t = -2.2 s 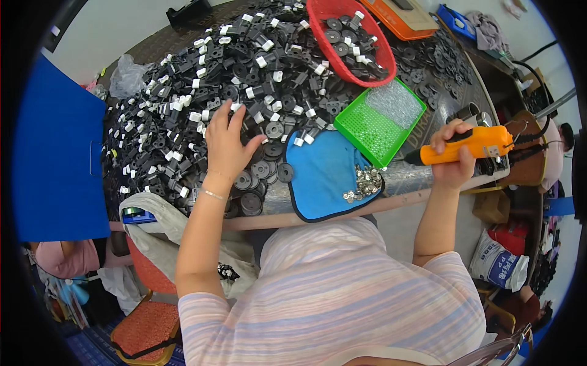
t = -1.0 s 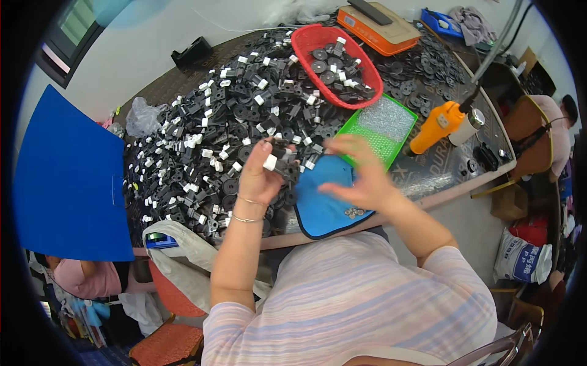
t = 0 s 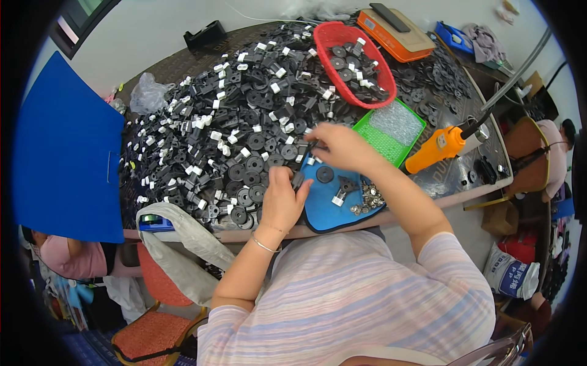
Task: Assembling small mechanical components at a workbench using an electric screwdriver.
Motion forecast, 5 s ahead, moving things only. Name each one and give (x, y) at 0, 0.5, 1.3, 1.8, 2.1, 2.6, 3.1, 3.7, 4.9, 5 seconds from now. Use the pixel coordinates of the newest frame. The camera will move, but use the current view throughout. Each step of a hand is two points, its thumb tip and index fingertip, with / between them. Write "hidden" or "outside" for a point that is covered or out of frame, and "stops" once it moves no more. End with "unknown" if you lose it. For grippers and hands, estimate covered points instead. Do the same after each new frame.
black bracket with white tip: (298, 180) (325, 202) (330, 215) stops
black bracket with white tip: hidden (295, 125) (319, 198) (315, 196) (313, 198) (313, 201) (311, 204) (319, 197) stops
small round metal insert: hidden hidden hidden hidden (354, 207) (318, 196) stops
small round metal insert: hidden hidden hidden hidden hidden hidden hidden (356, 209) (348, 183) (347, 183)
left hand: (312, 183)/(292, 175) (328, 210)/(318, 195) (314, 211)/(313, 200) (309, 211)/(308, 196) (310, 210)/(304, 195) (313, 210)/(307, 200) (315, 210)/(309, 199) (321, 215)/(315, 202) (327, 227)/(323, 212) (327, 227)/(323, 212)
right hand: (317, 153)/(309, 137) (304, 135)/(294, 122) (337, 180)/(325, 174) (361, 208)/(360, 203) (358, 213)/(356, 207) (330, 200)/(330, 197) (324, 200)/(321, 195) (360, 210)/(357, 205) (350, 187)/(350, 182) (350, 187)/(350, 181)

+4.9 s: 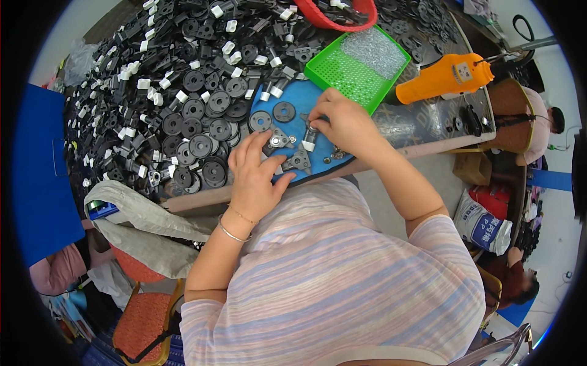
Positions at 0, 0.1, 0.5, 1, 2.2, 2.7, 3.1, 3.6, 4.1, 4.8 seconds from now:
black bracket with white tip: (278, 141) (278, 141) (278, 141) (278, 141) (278, 141) (278, 141) (278, 141) (266, 145) stops
dark grey plastic disc: (284, 112) (284, 112) (284, 112) (284, 112) (284, 112) (284, 112) (281, 114) (271, 137) (274, 141) (274, 141)
small round metal insert: hidden hidden (327, 162) (325, 157) (297, 162) stops
right hand: (315, 127)/(315, 120) (316, 126)/(316, 119) (332, 167)/(325, 158) (330, 164)/(322, 154) (316, 170)/(306, 168) (313, 168)/(300, 162) (291, 122)/(284, 110) (281, 133)/(278, 123) (284, 133)/(283, 127) (265, 117)/(265, 108)

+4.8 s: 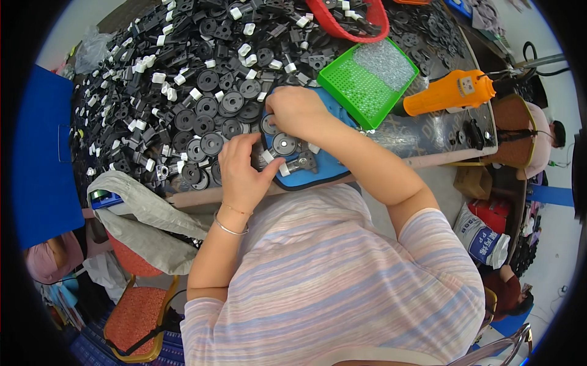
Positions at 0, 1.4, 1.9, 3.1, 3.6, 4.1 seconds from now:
dark grey plastic disc: (271, 124) (324, 129) stops
dark grey plastic disc: (249, 89) (249, 89) (249, 89) (249, 89) (235, 103) (276, 124)
right hand: (276, 120)/(276, 111) (325, 145)/(329, 120) (344, 165)/(344, 159) (287, 91)/(281, 76) (241, 116)/(234, 93) (292, 141)/(269, 116)

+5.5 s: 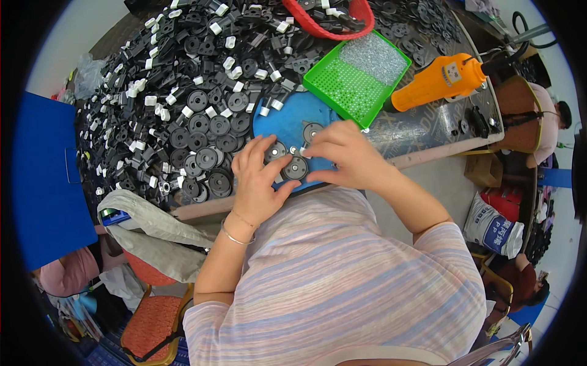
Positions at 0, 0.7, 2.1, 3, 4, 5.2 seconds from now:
orange electric screwdriver: (438, 82) (450, 64) (426, 75) (379, 80) (417, 62) (377, 88)
left hand: (295, 184)/(288, 159) (309, 152)/(306, 119) (316, 143)/(307, 122) stops
right hand: (317, 179)/(315, 154) (410, 63)/(426, 41) (367, 75)/(386, 53) (321, 99)/(335, 79) (375, 61)/(391, 48) (319, 105)/(334, 81)

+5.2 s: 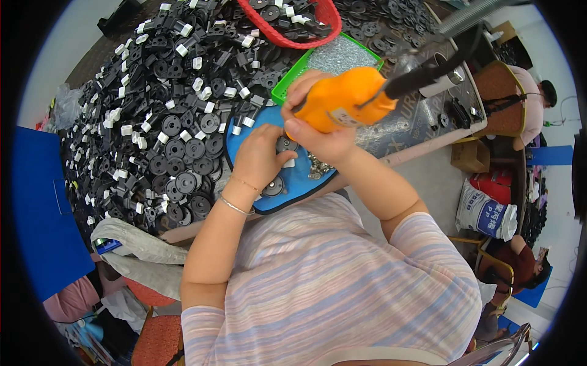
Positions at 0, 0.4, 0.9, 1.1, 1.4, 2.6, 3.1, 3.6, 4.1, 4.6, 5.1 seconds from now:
orange electric screwdriver: (341, 101) (319, 95) (402, 84) (396, 82) (392, 81) (330, 112) (410, 76) (395, 78) (404, 79) (343, 154) (318, 164)
black bracket with white tip: (288, 152) (288, 154) (286, 150) (285, 151) (287, 151) (289, 157) (287, 150) (282, 140) stops
dark grey plastic disc: (286, 144) (285, 146) (285, 143) (284, 144) (286, 143) (285, 148) (287, 142) (280, 131) stops
left hand: (292, 155)/(282, 134) (291, 156)/(282, 134) (291, 156)/(282, 133) (290, 156)/(280, 135) (290, 155)/(281, 134) (290, 153)/(284, 138) (293, 155)/(283, 134) (287, 149)/(274, 124) (271, 204)/(274, 173) (273, 199)/(278, 172) (274, 193)/(276, 169)
right hand: (284, 123)/(297, 97) (270, 127)/(276, 105) (355, 94)/(367, 72) (352, 91)/(365, 71) (347, 91)/(359, 72) (279, 146)/(284, 124) (360, 90)/(372, 65) (353, 84)/(365, 67) (362, 84)/(374, 67) (284, 191)/(287, 163) (274, 199)/(271, 183)

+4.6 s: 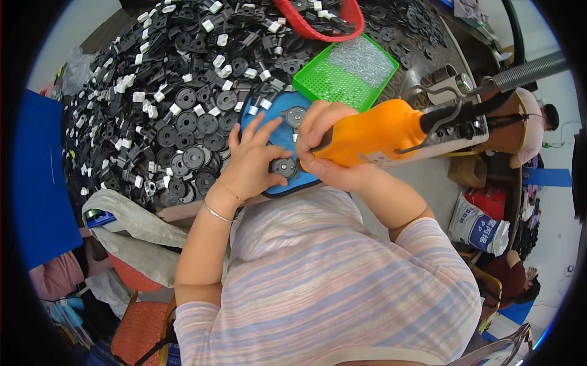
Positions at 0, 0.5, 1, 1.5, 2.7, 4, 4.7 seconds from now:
orange electric screwdriver: (369, 135) (342, 145) (419, 75) (410, 73) (374, 113) (413, 76) (411, 75)
black bracket with white tip: (282, 170) (281, 172) (300, 163) (307, 159) (305, 163) (310, 155) (309, 152)
dark grey plastic disc: (283, 167) (283, 169) (302, 160) (308, 156) (307, 157) (309, 148) (307, 145)
left hand: (280, 186)/(288, 158) (281, 179)/(286, 155) (303, 179)/(301, 154) (310, 178)/(305, 144) (303, 173)/(309, 146) (309, 165)/(302, 141) (309, 165)/(300, 139)
right hand: (306, 167)/(314, 139) (292, 178)/(293, 158) (381, 76)/(390, 60) (372, 74)/(383, 60) (312, 135)/(325, 114) (375, 75)/(387, 62) (373, 74)/(385, 63)

